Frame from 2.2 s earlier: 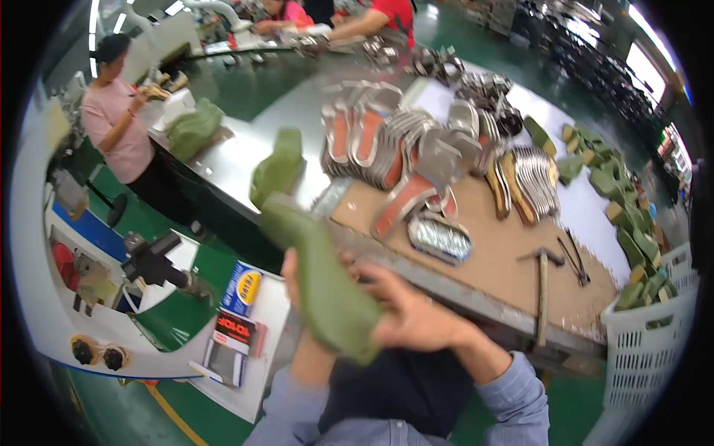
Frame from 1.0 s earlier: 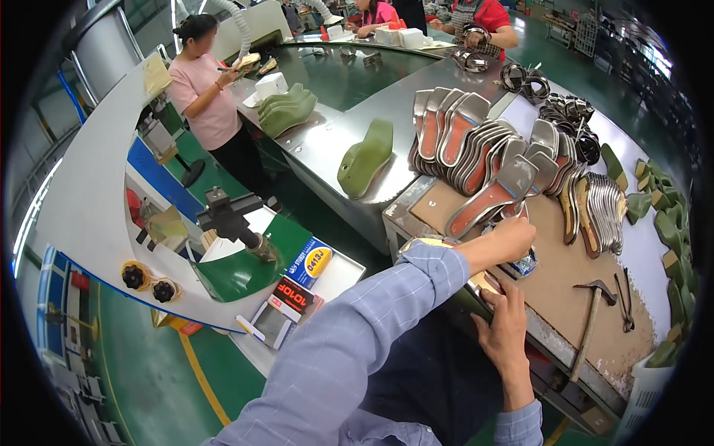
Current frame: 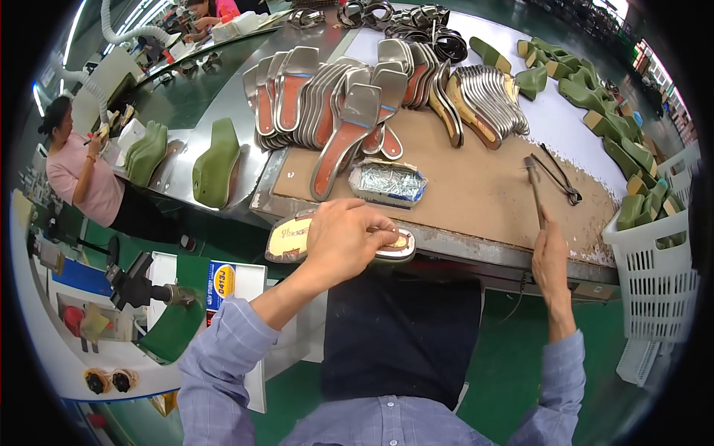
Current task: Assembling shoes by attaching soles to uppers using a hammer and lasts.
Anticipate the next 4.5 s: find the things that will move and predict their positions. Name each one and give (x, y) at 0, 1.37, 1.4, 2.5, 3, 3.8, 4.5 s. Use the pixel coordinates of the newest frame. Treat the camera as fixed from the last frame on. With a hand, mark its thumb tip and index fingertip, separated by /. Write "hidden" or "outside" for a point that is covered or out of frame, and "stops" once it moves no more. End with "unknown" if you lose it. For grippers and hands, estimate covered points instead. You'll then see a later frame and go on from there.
wooden-handled hammer: (537, 192) (564, 187) (584, 187) (471, 238) (534, 216) (530, 212) (523, 202)
green shoe last: (374, 260) (380, 259) (383, 261) (379, 258) (136, 148) (159, 141) (159, 141)
silver-edged insole: (335, 239) (352, 237) (352, 237) (330, 236) (156, 160) hidden hidden
green shoe last with attached insole: (218, 164) (218, 164) (218, 164) (218, 164) (218, 164) (170, 150) (180, 141)
silver-edged insole: hidden hidden hidden hidden (245, 101) (245, 101) (257, 83)
left hand: (390, 233)/(384, 233) (366, 259)/(364, 223) (367, 258)/(366, 223) (380, 272)/(373, 225) (135, 157)/(132, 159) (170, 166)/(154, 173) (261, 97)/(243, 89)
right hand: (541, 235)/(544, 208) (535, 305)/(562, 262) (548, 309)/(577, 264) (486, 288)/(487, 263) (545, 251)/(549, 229) (548, 252)/(549, 232) (532, 244)/(539, 228)

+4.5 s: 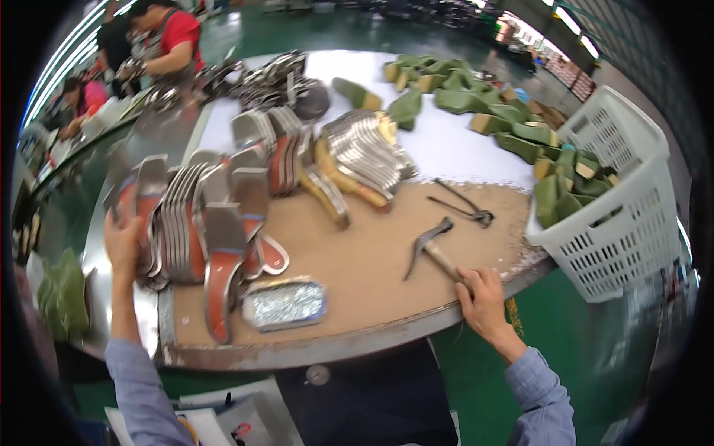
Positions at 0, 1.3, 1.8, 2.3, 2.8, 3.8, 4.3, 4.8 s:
wooden-handled hammer: (438, 254) (453, 261) (453, 261) (453, 261) (453, 261) (367, 363) (458, 322) (548, 294)
green shoe last: hidden (313, 293) (265, 400) (285, 388) (300, 393) (311, 393) (323, 383) (316, 390)
silver-edged insole: (123, 206) (291, 228) (251, 385) (277, 378) (280, 389) (265, 396) (289, 386) (277, 399)
left hand: (132, 218)/(114, 210) (266, 273)/(316, 256) (204, 382)/(188, 359) (303, 293)/(300, 284) (298, 355)/(298, 339) (318, 368)/(314, 361) (315, 387)/(294, 353) (319, 385)/(295, 355)
right hand: (461, 287)/(463, 270) (406, 337)/(382, 276) (327, 383)/(308, 366) (325, 384)/(313, 363) (327, 385)/(312, 360) (418, 391)/(401, 377) (467, 376)/(468, 340) (527, 395)/(563, 336)

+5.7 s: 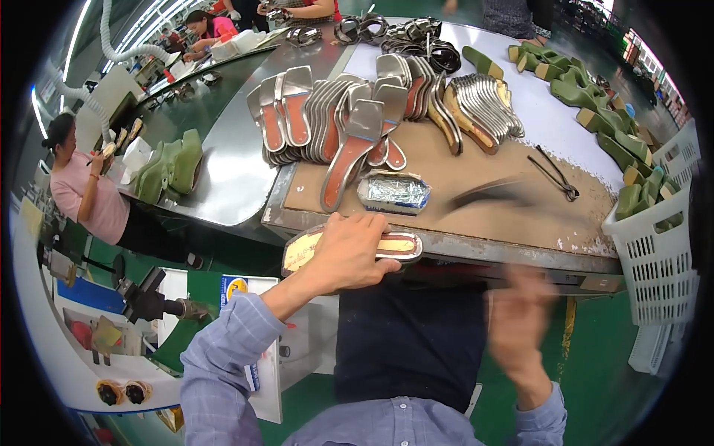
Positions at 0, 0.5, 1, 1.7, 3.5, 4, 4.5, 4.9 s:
wooden-handled hammer: (513, 223) (449, 231) (540, 213) (538, 205) stops
green shoe last: (379, 262) (379, 260) (218, 146) (203, 168) stops
silver-edged insole: (349, 248) (346, 244) (236, 164) hidden hidden hidden hidden hidden
silver-edged insole: (443, 117) (443, 117) (443, 117) (449, 108) (375, 141) (406, 69) (447, 66) (443, 66)
green shoe last: hidden hidden hidden hidden hidden (581, 74) (559, 93) (543, 96)
left hand: (393, 264)/(384, 230) (391, 265)/(378, 230) (202, 158)/(190, 153) (323, 198)/(321, 189) (390, 175)/(396, 185) (434, 102)/(436, 118) (467, 93)/(470, 110) (459, 91)/(466, 109)
right hand: (496, 288)/(515, 256) (463, 282)/(466, 252) (541, 247)/(541, 233) (460, 142)/(467, 138) (608, 136)/(610, 130) (573, 97)/(580, 98) (550, 98)/(551, 96) (536, 102)/(542, 106)

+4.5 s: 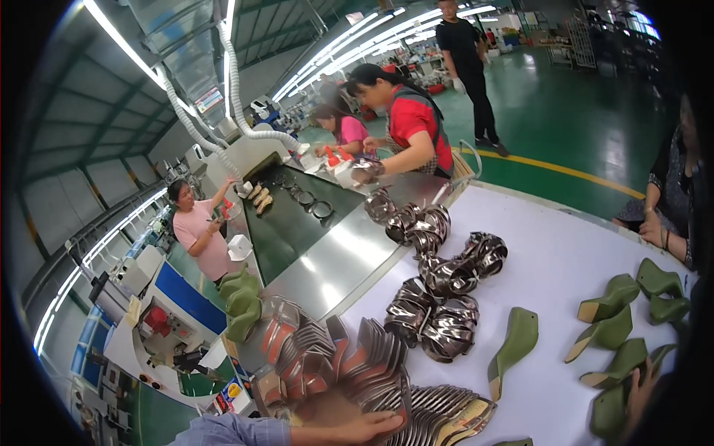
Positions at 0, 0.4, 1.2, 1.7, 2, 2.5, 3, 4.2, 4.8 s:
silver-edged insole: (351, 404) (340, 404) (295, 416) (277, 433) (273, 429) (263, 420) (224, 442) (232, 422) (230, 436)
green shoe last: (514, 348) (514, 348) (514, 348) (514, 348) (514, 348) (519, 351) outside (250, 422) (264, 442)
green shoe last: hidden hidden (477, 433) (477, 433) (471, 431) outside stops
green shoe last: (656, 362) (639, 355) outside outside outside stops
left hand: (398, 419)/(400, 427) (383, 415)/(376, 431) (292, 418)/(305, 432) (276, 430)/(281, 445) (272, 427)/(275, 443) (262, 414)/(275, 421) outside/(291, 433) (238, 403)/(251, 392) (331, 422)/(334, 417)
right hand: (635, 373)/(647, 360) (623, 364)/(628, 370) outside/(551, 443) outside outside/(485, 441) (499, 381)/(514, 378) outside outside/(270, 441) outside/(280, 441)

